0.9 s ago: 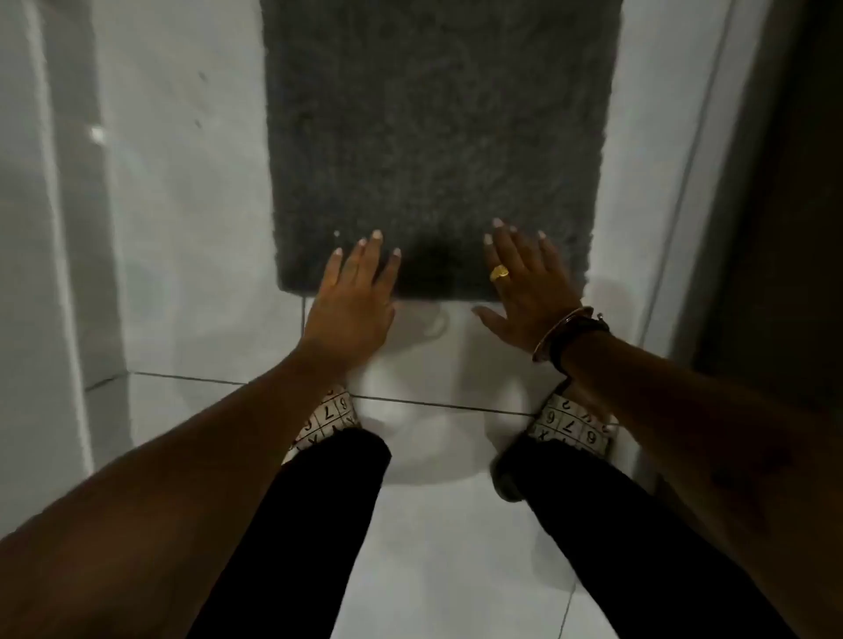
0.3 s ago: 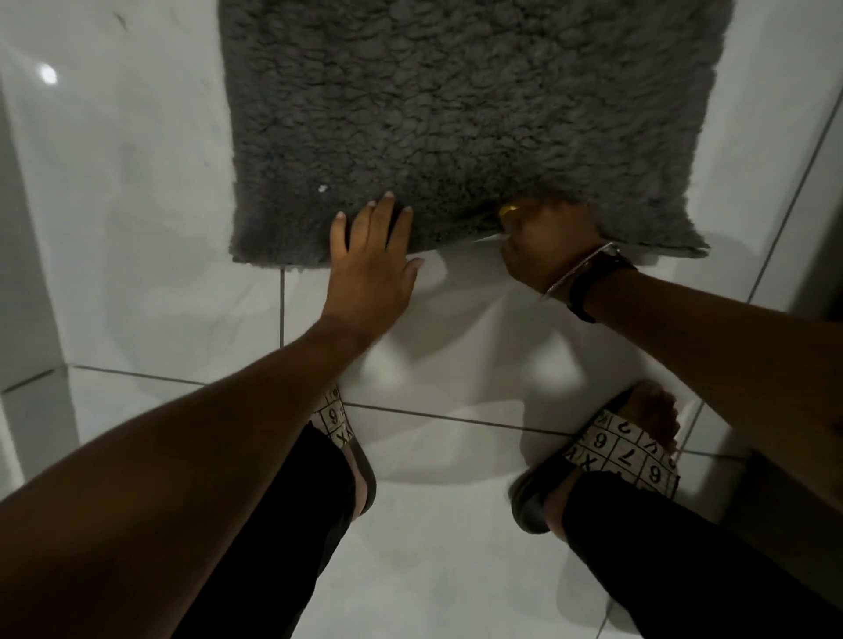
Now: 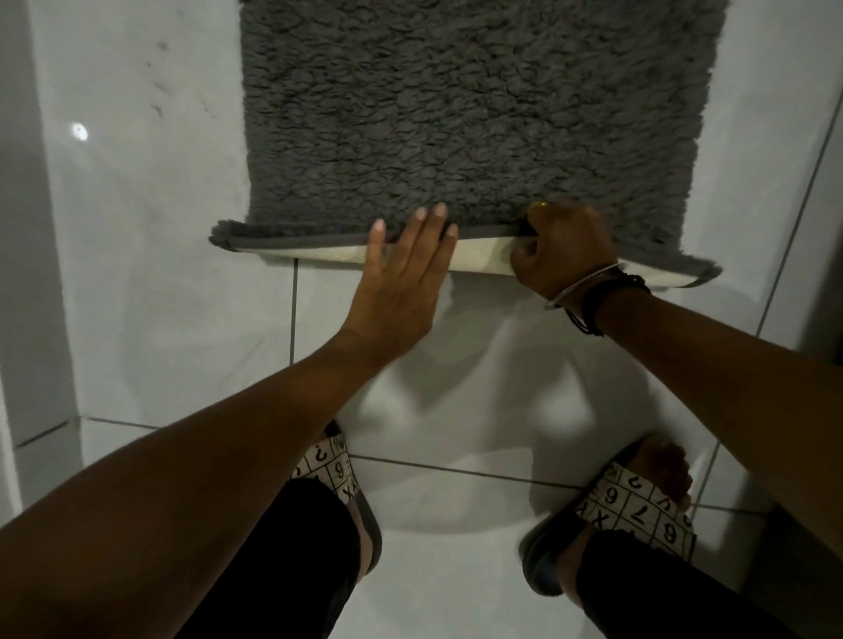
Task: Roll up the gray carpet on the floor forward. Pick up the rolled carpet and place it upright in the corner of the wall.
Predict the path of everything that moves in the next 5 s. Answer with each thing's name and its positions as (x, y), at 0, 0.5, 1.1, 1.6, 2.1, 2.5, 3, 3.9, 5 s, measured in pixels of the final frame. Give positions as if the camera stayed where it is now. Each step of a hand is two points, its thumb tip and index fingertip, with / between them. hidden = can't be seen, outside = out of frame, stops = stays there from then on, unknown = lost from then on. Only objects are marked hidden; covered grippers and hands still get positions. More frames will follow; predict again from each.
gray shaggy carpet with cream backing: (474, 132) (474, 95) outside outside outside outside outside outside outside
left hand: (436, 276)/(433, 219) (438, 190)/(417, 150) (439, 59)/(410, 35) (452, 57)/(428, 16) outside outside outside outside unknown
right hand: (526, 240)/(532, 225) (472, 238)/(494, 184) (477, 62)/(524, 1) (462, 6)/outside outside outside outside outside outside

